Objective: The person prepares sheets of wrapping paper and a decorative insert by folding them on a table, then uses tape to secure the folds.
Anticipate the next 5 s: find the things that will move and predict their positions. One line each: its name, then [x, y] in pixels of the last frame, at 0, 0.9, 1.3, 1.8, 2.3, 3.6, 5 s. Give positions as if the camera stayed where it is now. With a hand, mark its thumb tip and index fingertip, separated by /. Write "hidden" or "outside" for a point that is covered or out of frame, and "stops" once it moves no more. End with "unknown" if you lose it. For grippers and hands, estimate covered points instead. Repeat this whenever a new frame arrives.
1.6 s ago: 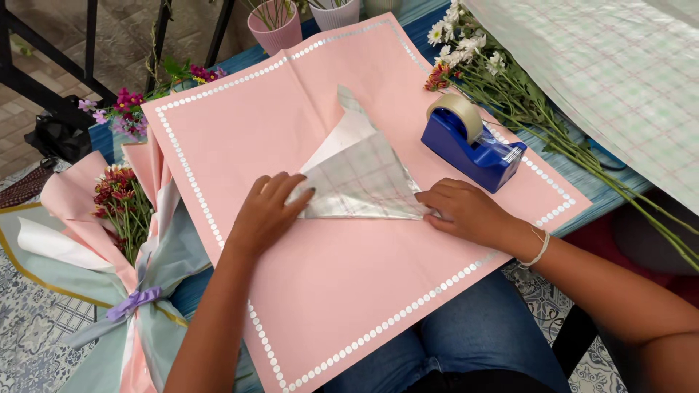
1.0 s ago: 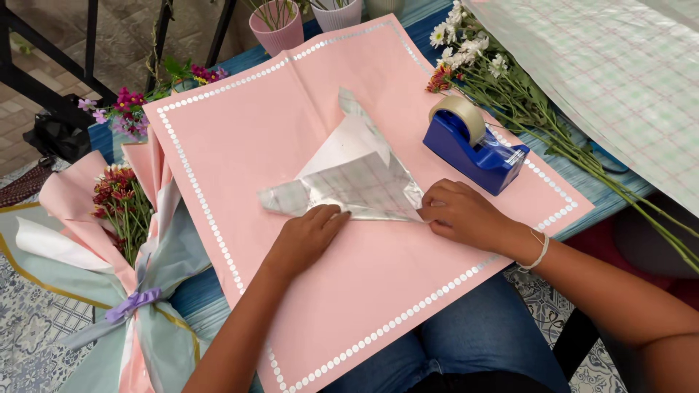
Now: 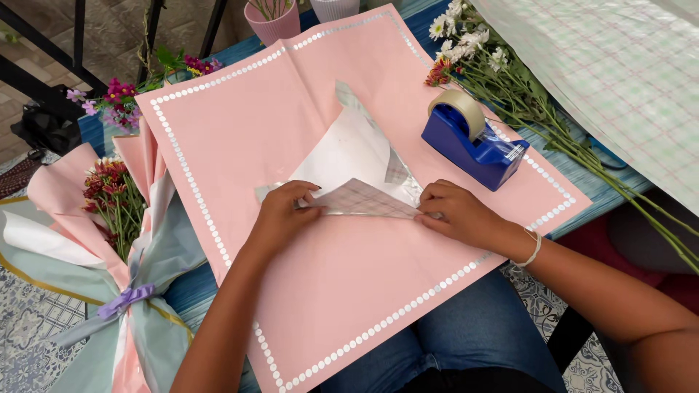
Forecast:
left hand: [318, 212]/[315, 211] [322, 210]/[320, 170] [322, 214]/[383, 185] [319, 206]/[372, 168] [321, 225]/[373, 198] [362, 214]/[359, 203] [388, 233]/[405, 213]

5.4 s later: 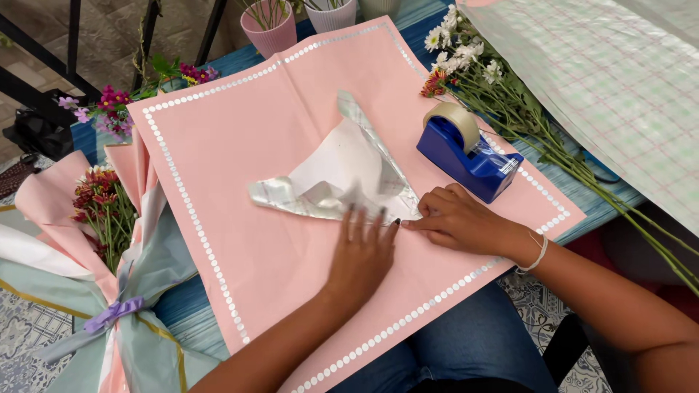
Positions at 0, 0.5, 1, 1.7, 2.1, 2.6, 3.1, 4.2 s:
left hand: [391, 243]/[397, 222] [311, 202]/[296, 182] [269, 200]/[286, 185] [259, 202]/[259, 193] [241, 195]/[246, 185] [269, 198]/[262, 189] [222, 172]/[251, 148] [312, 200]/[309, 201]

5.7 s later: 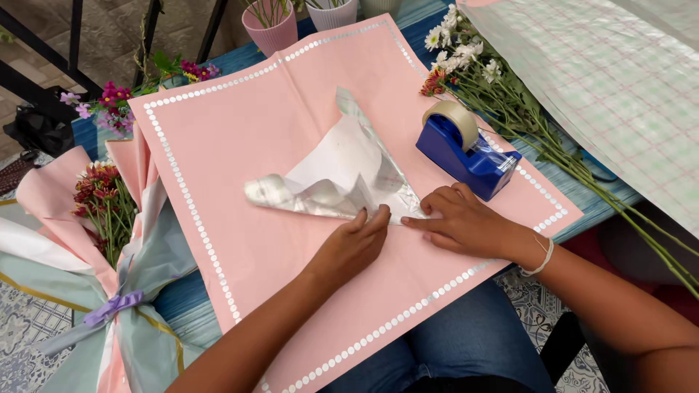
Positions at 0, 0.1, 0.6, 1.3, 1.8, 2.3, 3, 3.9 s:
strip of clear tape: hidden hidden hidden [489, 148] [501, 158] [507, 163] [515, 163] [516, 165]
left hand: [362, 231]/[374, 227] [364, 230]/[377, 224] [374, 241]/[397, 222] [379, 243]/[396, 217] stops
right hand: [425, 235]/[410, 224] [427, 237]/[410, 224] [436, 242]/[424, 220] [497, 150]/[493, 160] [515, 146]/[515, 163] [527, 169]/[529, 181] [522, 170]/[524, 160] [534, 178]/[528, 178]

